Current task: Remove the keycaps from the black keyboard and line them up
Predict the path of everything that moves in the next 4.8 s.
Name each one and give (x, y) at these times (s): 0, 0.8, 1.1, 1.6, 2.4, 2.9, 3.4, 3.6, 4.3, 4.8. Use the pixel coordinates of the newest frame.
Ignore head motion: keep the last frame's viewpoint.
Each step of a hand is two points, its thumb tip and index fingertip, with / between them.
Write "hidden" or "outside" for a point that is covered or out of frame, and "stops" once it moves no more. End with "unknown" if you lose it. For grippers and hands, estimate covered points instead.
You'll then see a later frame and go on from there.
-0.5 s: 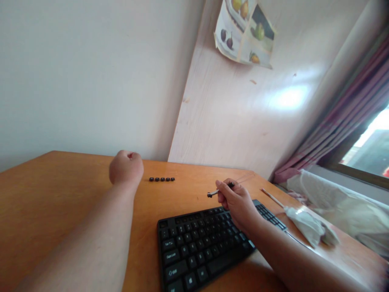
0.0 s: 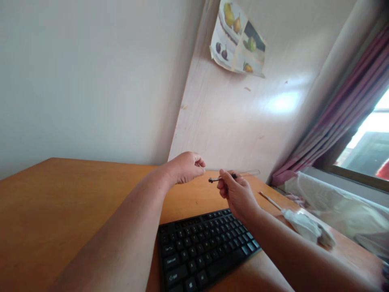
wire keycap puller with black handle: (233, 176) (225, 170) (215, 176) (204, 176) (187, 181) (186, 181) (186, 181) (186, 181) (205, 177) (226, 197)
black keycap: (211, 180) (203, 170) (201, 171) (192, 175) (177, 184) stops
left hand: (205, 172)/(206, 170) (205, 171)/(202, 163) (203, 173)/(201, 164) (168, 154)/(166, 155) (135, 167)/(136, 166) (137, 169)/(137, 168) unknown
right hand: (223, 171)/(222, 180) (215, 167)/(212, 163) (203, 175)/(202, 174) (195, 179)/(194, 179) (180, 186)/(178, 186) (179, 186)/(178, 185) (179, 186)/(177, 185) (179, 186)/(177, 185) (195, 178)/(193, 181) (215, 198)/(219, 203)

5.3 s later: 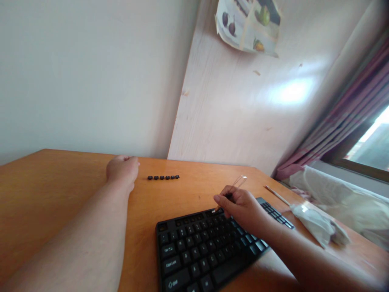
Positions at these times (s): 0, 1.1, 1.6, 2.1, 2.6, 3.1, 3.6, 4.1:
wire keycap puller with black handle: (229, 195) (229, 195) (233, 192) (246, 180) (254, 176) (248, 178) (239, 187) (222, 181)
black keycap: (215, 213) (215, 213) (216, 210) (222, 187) (226, 179) (220, 177) (221, 179) (206, 180)
left hand: (137, 163)/(137, 163) (137, 163)/(138, 163) (137, 163)/(137, 163) (188, 153)/(188, 154) (224, 181)/(225, 176) (222, 179)/(223, 167) (222, 177)/(220, 166) (154, 145)/(154, 147)
right hand: (215, 198)/(221, 205) (216, 199)/(222, 209) (220, 195)/(227, 207) (234, 176)/(234, 186) (241, 171)/(238, 178) (239, 175)/(233, 167) (224, 184)/(221, 181) (209, 183)/(207, 183)

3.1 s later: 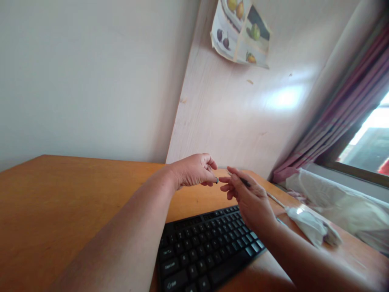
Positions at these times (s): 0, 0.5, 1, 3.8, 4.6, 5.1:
wire keycap puller with black handle: (243, 182) (235, 190) (218, 185) (195, 173) (265, 187) (260, 188)
black keycap: (216, 181) (218, 183) (203, 183) (180, 181) stops
left hand: (218, 182)/(220, 171) (218, 181)/(217, 170) (153, 151)/(153, 152) (139, 165)/(138, 167) (130, 164)/(127, 163) (124, 166)/(123, 166)
right hand: (234, 178)/(228, 171) (220, 188)/(218, 185) (207, 187)/(205, 187) (186, 178)/(185, 177) (253, 184)/(252, 188) (251, 183)/(246, 190)

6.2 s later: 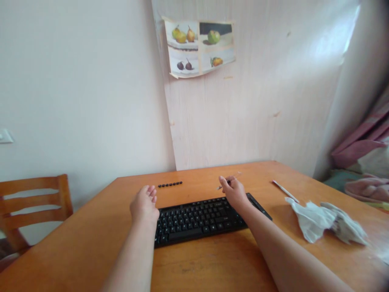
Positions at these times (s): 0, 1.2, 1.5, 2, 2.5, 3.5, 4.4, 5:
wire keycap puller with black handle: (229, 182) (210, 194) (206, 194) (203, 195) (198, 193) (203, 192) (200, 193) (204, 191)
left hand: (149, 187)/(149, 187) (184, 203)/(184, 209) stops
right hand: (220, 178)/(223, 187) (202, 189)/(205, 195) (198, 191)/(202, 197) (195, 194)/(200, 200) (192, 194)/(197, 200) (198, 192)/(200, 199) (195, 196)/(198, 201) (198, 194)/(200, 199)

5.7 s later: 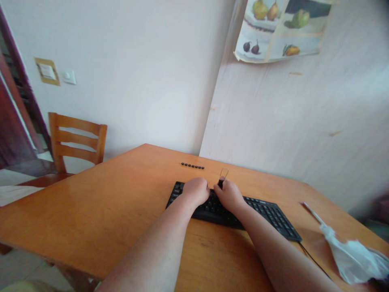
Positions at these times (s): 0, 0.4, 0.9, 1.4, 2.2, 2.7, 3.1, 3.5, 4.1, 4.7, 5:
wire keycap puller with black handle: (221, 183) (223, 182) (226, 180) (226, 181) (226, 181) (223, 181) (230, 180) (232, 181) (221, 182) (227, 180) (230, 181)
right hand: (216, 185)/(217, 187) (217, 185)/(219, 189) (219, 178)/(222, 186) (220, 181)/(222, 187) (221, 181)/(222, 187) (218, 183)/(219, 187) (225, 181)/(225, 186) (226, 182)/(225, 186) (216, 183)/(218, 188) (222, 182)/(222, 186) (223, 181)/(223, 185)

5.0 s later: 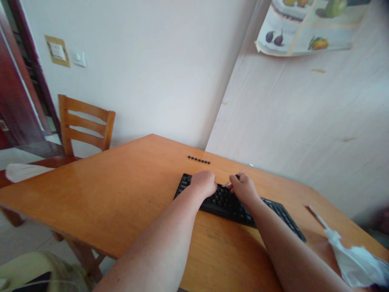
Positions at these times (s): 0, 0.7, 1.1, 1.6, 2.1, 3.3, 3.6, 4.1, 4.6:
wire keycap puller with black handle: (237, 177) (228, 176) (229, 177) (233, 178) (243, 174) (232, 180) (234, 181) (234, 168) (222, 163)
black keycap: hidden hidden hidden (220, 187) (228, 181) (222, 175) (223, 175) (226, 166) (216, 164)
left hand: (215, 183)/(212, 184) (216, 183)/(212, 185) (216, 183)/(212, 184) (216, 183)/(213, 185) (217, 182)/(216, 182) (221, 177)/(220, 171) (214, 170)/(216, 168) (213, 181)/(212, 185) (214, 181)/(211, 185)
right hand: (230, 177)/(229, 181) (223, 178)/(225, 182) (224, 180)/(226, 181) (227, 180)/(229, 181) (234, 176)/(235, 177) (224, 179)/(222, 176) (225, 178)/(224, 178) (227, 169)/(226, 169) (218, 167)/(216, 167)

